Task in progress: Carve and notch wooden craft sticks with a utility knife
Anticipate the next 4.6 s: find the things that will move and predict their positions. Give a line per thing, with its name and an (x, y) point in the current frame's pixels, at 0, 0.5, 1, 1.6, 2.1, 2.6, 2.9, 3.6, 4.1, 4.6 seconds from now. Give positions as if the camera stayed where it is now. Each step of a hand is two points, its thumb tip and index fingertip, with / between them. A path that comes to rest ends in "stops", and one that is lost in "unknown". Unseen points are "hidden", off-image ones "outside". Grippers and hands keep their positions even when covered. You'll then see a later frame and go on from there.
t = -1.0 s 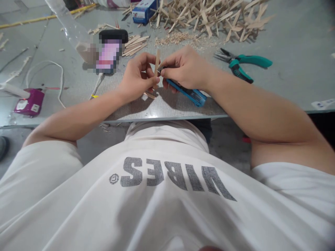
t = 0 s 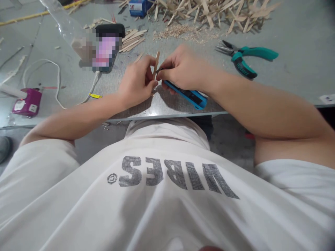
blue utility knife: (184, 92) (183, 94) (183, 89) (183, 85) (182, 85) (183, 85) (183, 85) (183, 84) (183, 83) (183, 86)
wooden craft stick: (156, 66) (155, 66) (155, 61) (156, 59) stops
left hand: (154, 85)/(157, 72) (155, 86)/(155, 73) (163, 79)/(157, 63) (164, 77)/(156, 63) (167, 77)/(155, 63) (170, 75)/(158, 62) (166, 77)/(158, 62) (167, 75)/(158, 61) (165, 75)/(158, 59) (163, 75)/(157, 58)
right hand: (158, 79)/(162, 86) (163, 78)/(164, 87) (162, 74)/(164, 83) (159, 74)/(161, 81) (152, 75)/(162, 81) (155, 75)/(161, 82) (160, 74)/(160, 81) (160, 72)/(162, 78) (158, 70)/(163, 77) (155, 74)/(158, 73)

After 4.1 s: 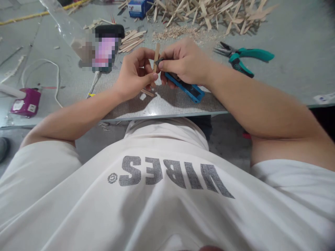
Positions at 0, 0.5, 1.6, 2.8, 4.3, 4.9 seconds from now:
blue utility knife: (182, 84) (181, 87) (178, 96) (181, 84) (180, 88) (180, 94)
wooden craft stick: (156, 59) (154, 57) (153, 69) (154, 57) (154, 57) (154, 67)
left hand: (164, 76)/(157, 60) (162, 75)/(156, 59) (151, 87)/(151, 74) (165, 75)/(154, 61) (165, 78)/(153, 60) (152, 86)/(152, 72)
right hand: (157, 71)/(162, 78) (154, 75)/(157, 74) (159, 81)/(160, 88) (149, 77)/(157, 80) (153, 73)/(158, 80) (159, 79)/(161, 87)

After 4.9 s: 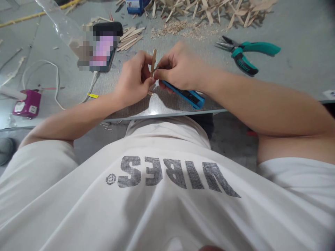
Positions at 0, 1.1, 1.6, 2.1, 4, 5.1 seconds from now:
blue utility knife: (181, 92) (183, 81) (181, 85) (179, 85) (180, 92) (186, 79)
wooden craft stick: (153, 65) (154, 57) (153, 57) (153, 56) hidden (153, 54)
left hand: (152, 85)/(151, 70) (165, 74)/(154, 59) (164, 75)/(154, 59) (161, 76)/(155, 59) unknown
right hand: (159, 77)/(161, 84) (148, 61)/(161, 70) (154, 74)/(159, 79) (155, 71)/(158, 76) (156, 78)/(157, 84) (156, 68)/(159, 73)

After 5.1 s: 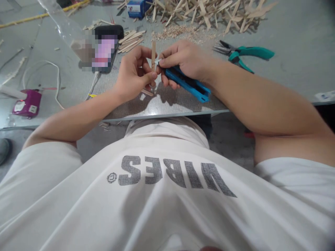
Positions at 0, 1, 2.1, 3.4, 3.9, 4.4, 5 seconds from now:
blue utility knife: (185, 82) (182, 88) (182, 89) (183, 86) (182, 76) (179, 77) (179, 79)
wooden craft stick: (153, 57) (153, 61) (153, 63) (154, 62) (154, 62) (157, 72) (157, 75)
left hand: (165, 76)/(153, 60) (159, 79)/(154, 63) (159, 82)/(153, 65) (164, 78)/(157, 63) (162, 76)/(155, 63) (164, 73)/(151, 73) (150, 73)/(148, 75)
right hand: (156, 70)/(159, 75) (161, 72)/(156, 80) (155, 78)/(160, 83) (156, 75)/(159, 81) (161, 56)/(163, 64) (155, 64)/(165, 70) (149, 62)/(164, 71)

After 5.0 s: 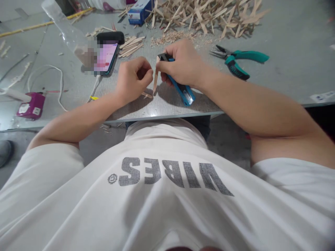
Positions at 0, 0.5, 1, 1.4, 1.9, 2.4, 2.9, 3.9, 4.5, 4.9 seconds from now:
blue utility knife: (177, 82) (178, 76) (185, 77) (179, 86) (179, 87) (180, 85) (180, 85) hidden (177, 89) (177, 89)
wooden craft stick: (156, 78) (157, 62) (155, 59) (154, 63) (154, 65) (154, 66) (155, 63) (137, 36) (143, 42) (145, 48)
wooden craft stick: (147, 95) (147, 95) (147, 95) (147, 95) (147, 95) (147, 95) (147, 95) (138, 97) (145, 76) (150, 58)
left hand: (150, 76)/(148, 78) (164, 76)/(155, 77) (164, 75)/(151, 74) (164, 80)/(148, 73) (161, 81)/(151, 75) (161, 80)/(150, 75) (163, 76)/(149, 76) (142, 53)/(133, 57) (147, 57)/(139, 61) (144, 64)/(140, 65)
right hand: (149, 66)/(163, 75) (148, 59)/(161, 67) (162, 66)/(167, 68) (154, 74)/(158, 78) (155, 75)/(158, 79) (160, 74)/(160, 83) (152, 75)/(160, 84) (150, 91)/(148, 96) (161, 62)/(156, 67) (158, 65)/(158, 69)

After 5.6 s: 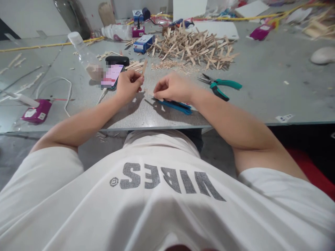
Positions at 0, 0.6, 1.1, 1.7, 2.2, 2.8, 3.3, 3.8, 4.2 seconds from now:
blue utility knife: (173, 105) (173, 105) (172, 102) (172, 96) (172, 98) (171, 99) (174, 104) (175, 105) (176, 101)
wooden craft stick: (144, 70) (145, 67) (146, 73) (153, 82) (155, 82) (155, 83) (155, 85) (155, 83) (156, 81)
wooden craft stick: (148, 94) (142, 101) (142, 101) (142, 101) (142, 101) (142, 101) hidden hidden hidden
left hand: (145, 80)/(142, 81) (151, 79)/(143, 76) (150, 84)/(147, 73) (155, 89)/(153, 86) (161, 89)/(152, 91) (161, 90)/(149, 93) (151, 94)/(150, 95) (156, 93)/(150, 93) (158, 88)/(151, 91)
right hand: (153, 97)/(155, 97) (153, 93)/(155, 92) (157, 99)/(160, 96) (154, 88)/(158, 93) (157, 89)/(157, 96) (152, 90)/(152, 94) (150, 92)/(154, 100) (151, 92)/(155, 97) (153, 91)/(156, 94)

